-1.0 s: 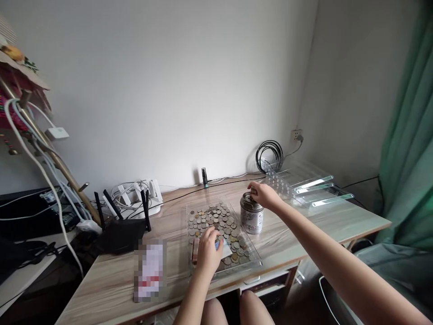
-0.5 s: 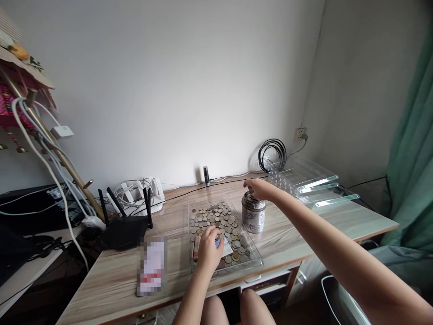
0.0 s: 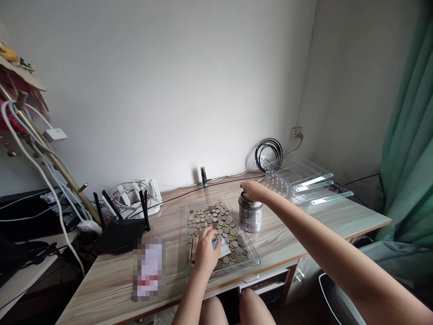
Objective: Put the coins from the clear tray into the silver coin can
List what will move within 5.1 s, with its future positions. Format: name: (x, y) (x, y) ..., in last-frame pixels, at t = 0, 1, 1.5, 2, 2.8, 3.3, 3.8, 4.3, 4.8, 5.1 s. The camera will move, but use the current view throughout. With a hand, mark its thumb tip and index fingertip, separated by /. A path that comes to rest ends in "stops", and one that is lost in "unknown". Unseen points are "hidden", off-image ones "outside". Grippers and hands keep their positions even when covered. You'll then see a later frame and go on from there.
pale blue banknote: (222, 247) (222, 250) (221, 240) (219, 238) (220, 239) (252, 194) hidden hidden hidden hidden
left hand: (217, 240)/(219, 236) (216, 245)/(219, 245) (219, 236)/(219, 240) (220, 236)/(218, 240) (220, 238)/(222, 242) (220, 240)/(222, 239) (218, 239)/(221, 239) (209, 234)/(213, 233) (192, 241)/(195, 233) (179, 243)/(181, 237)
right hand: (246, 194)/(242, 189) (243, 209)/(238, 205) (229, 234)/(222, 234) (225, 238)/(220, 235) (223, 237)/(221, 236) (257, 195)/(252, 196) (250, 197)/(246, 196) (251, 198)/(250, 199) (233, 217)/(229, 214) (201, 255)/(194, 250)

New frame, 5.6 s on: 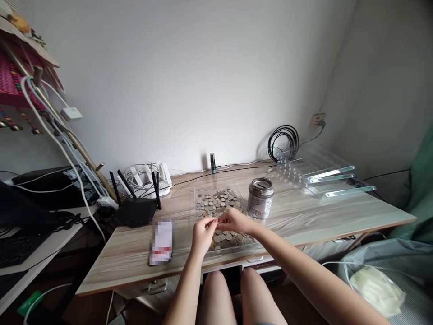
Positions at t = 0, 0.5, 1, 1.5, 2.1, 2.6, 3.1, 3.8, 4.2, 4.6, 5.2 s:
reddish-brown folded banknote: (216, 221) (230, 208) (239, 209) (260, 174) (258, 174) hidden hidden hidden hidden hidden hidden
left hand: (216, 220)/(218, 219) (224, 216)/(225, 216) (236, 218)/(234, 220) (223, 221)/(223, 219) (219, 224)/(220, 222) (218, 223)/(221, 223) (210, 222)/(213, 217) (223, 230)/(215, 217) (220, 238)/(221, 236) (225, 247)/(222, 234) (222, 250)/(224, 244)
right hand: (217, 226)/(222, 230) (228, 213)/(228, 219) (233, 218)/(233, 222) (264, 180)/(264, 180) (258, 178)/(256, 172) (263, 181)/(261, 184) (238, 212)/(233, 212) (215, 225)/(210, 209) (228, 243)/(221, 238) (241, 246)/(231, 228) (254, 242)/(251, 245)

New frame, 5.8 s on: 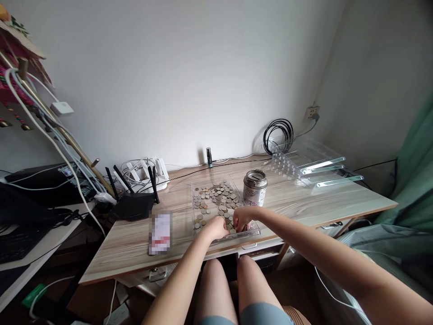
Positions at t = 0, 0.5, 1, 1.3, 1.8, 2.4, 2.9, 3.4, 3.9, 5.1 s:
handful of coins: hidden (218, 214) (220, 215) (221, 216) (222, 215) (224, 220) (222, 218) (225, 220) (216, 188) (210, 193)
left hand: (228, 235)/(226, 234) (217, 209)/(221, 210) unknown
right hand: (240, 234)/(238, 232) (214, 210)/(216, 210) (217, 196)/(217, 197) (256, 173)/(257, 173) (231, 201)/(228, 200) (258, 169)/(259, 164) (227, 208)/(226, 209) (258, 174)/(256, 175) (223, 180)/(223, 183) (247, 186)/(258, 173)

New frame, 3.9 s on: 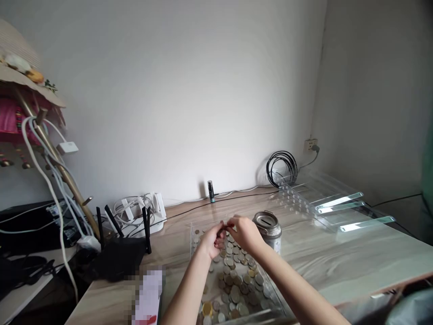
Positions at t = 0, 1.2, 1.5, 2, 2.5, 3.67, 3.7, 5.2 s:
silver coin can: (269, 233) (260, 230) (257, 225) stops
handful of coins: (220, 237) (212, 242) (211, 244) (214, 244) (216, 239) hidden hidden (211, 243)
left hand: (224, 221)/(225, 228) (218, 232)/(218, 234) (218, 231)/(220, 236) (220, 234)/(221, 235) (213, 228)/(220, 229) (208, 232)/(212, 232) (208, 234)/(211, 233) (216, 233)/(216, 241)
right hand: (228, 226)/(228, 229) (257, 233)/(267, 214) (255, 227)/(263, 208) (220, 236)/(219, 238) (257, 206)/(253, 207) (257, 208)/(256, 211) (255, 207)/(255, 209) (218, 228)/(217, 233)

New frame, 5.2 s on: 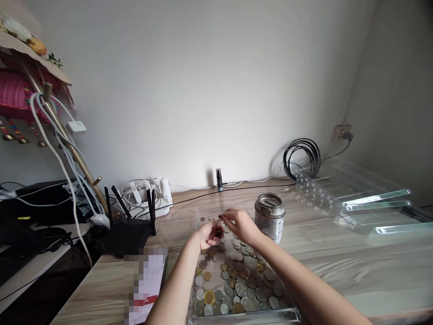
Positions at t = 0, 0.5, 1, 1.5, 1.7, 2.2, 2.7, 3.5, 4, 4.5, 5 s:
handful of coins: (216, 232) (214, 230) (218, 228) (213, 225) (215, 225) (220, 224) hidden hidden hidden hidden hidden
left hand: (222, 222)/(222, 230) (221, 226)/(220, 224) (224, 222)/(224, 220) (212, 214)/(218, 216) (215, 216)/(221, 217) (221, 223)/(225, 214) (205, 209)/(219, 212) (218, 214)/(222, 214) (227, 234)/(225, 227) (227, 235)/(224, 230) (223, 234)/(222, 231)
right hand: (224, 216)/(223, 222) (272, 199)/(269, 200) (225, 223)/(226, 226) (272, 200)/(269, 201) (262, 196)/(261, 194) (236, 211)/(234, 212) (271, 199)/(269, 199) (261, 196)/(261, 199) (273, 200)/(273, 205) (275, 201)/(274, 204) (272, 198)/(272, 199)

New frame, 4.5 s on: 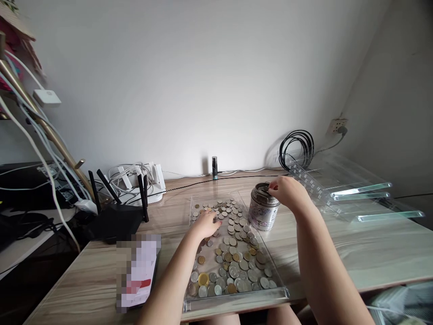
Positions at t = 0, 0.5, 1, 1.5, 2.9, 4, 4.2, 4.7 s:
handful of mixed coins: hidden hidden hidden hidden (222, 225) (216, 218) stops
left hand: (222, 222)/(219, 217) (217, 222)/(217, 218) (217, 235)/(217, 228) (226, 261)/(227, 259) (220, 211)/(227, 213) (218, 213)/(221, 209) (218, 213)/(221, 210) (219, 212)/(224, 211)
right hand: (272, 190)/(270, 193) (270, 187)/(269, 188) (233, 231)/(230, 227) (238, 271)/(231, 262) (223, 222)/(222, 227) (225, 212)/(223, 212) (219, 218)/(219, 218) (268, 187)/(269, 191)

